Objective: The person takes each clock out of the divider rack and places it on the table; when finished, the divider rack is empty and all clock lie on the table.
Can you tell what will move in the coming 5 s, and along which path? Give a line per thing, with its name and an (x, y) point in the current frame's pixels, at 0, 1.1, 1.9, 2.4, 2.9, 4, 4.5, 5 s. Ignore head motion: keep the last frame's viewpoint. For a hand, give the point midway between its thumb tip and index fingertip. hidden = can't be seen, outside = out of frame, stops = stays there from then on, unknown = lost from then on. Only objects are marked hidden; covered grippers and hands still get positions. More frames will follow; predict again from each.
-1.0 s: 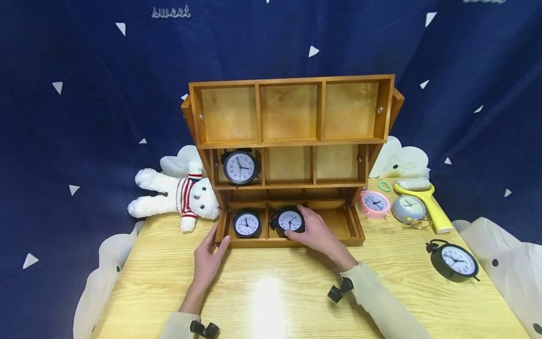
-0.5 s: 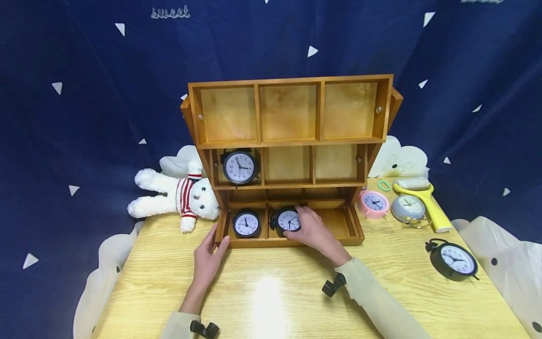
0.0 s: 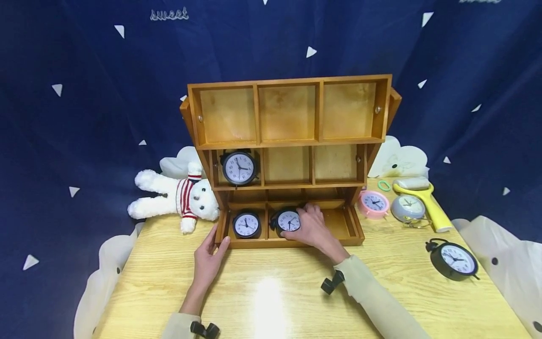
black twin-bell alarm clock: (288, 221) (289, 217) (304, 215) (323, 217) (341, 221) (390, 234) (402, 243) (404, 247)
right hand: (291, 225) (292, 219) (305, 216) (325, 218) (342, 223) (392, 234) (404, 243) (407, 247)

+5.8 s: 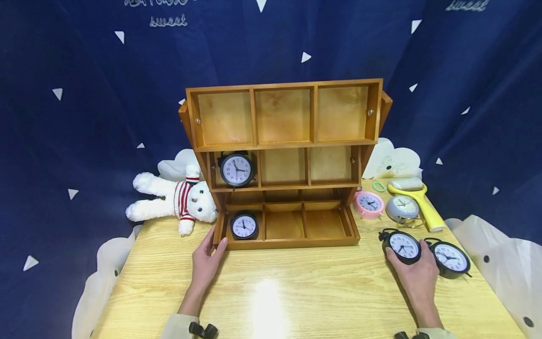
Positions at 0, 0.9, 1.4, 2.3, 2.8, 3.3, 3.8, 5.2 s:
left hand: (223, 232) (223, 232) (223, 232) (222, 232) (220, 216) (228, 185) (237, 173) (244, 170)
right hand: (406, 245) (372, 228) (353, 226) stops

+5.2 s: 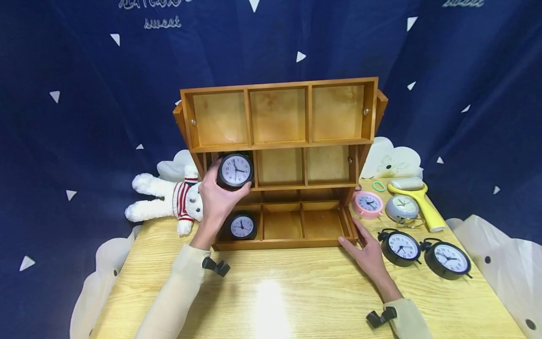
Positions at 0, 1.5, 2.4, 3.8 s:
black twin-bell alarm clock: (235, 170) (204, 203) (160, 237) (145, 256)
left hand: (240, 170) (208, 203) (162, 237) (147, 257)

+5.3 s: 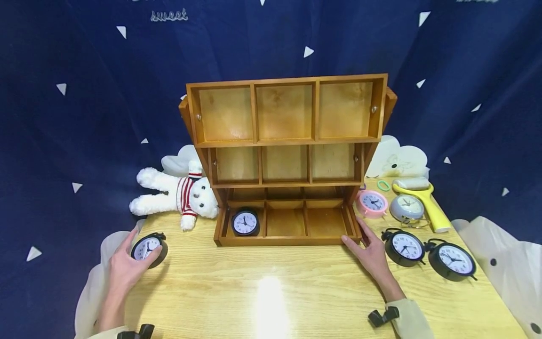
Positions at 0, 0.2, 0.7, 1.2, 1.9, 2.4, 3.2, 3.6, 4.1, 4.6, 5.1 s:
left hand: (151, 237) (160, 236) (189, 234) (211, 229) (234, 225) (246, 224) (249, 226) (250, 226) (252, 224) (250, 221) (243, 219)

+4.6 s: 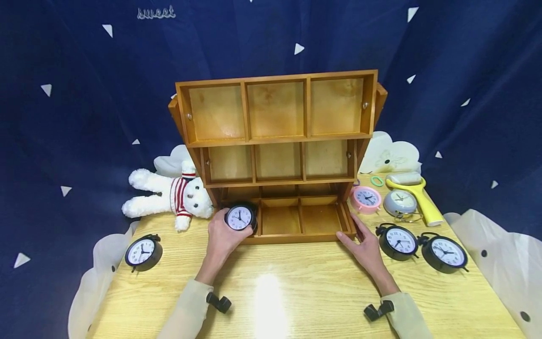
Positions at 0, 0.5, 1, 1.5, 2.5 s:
black twin-bell alarm clock: (240, 218) (232, 215) (213, 224) (189, 238) (184, 253)
left hand: (245, 220) (237, 218) (217, 225) (193, 237) (187, 254)

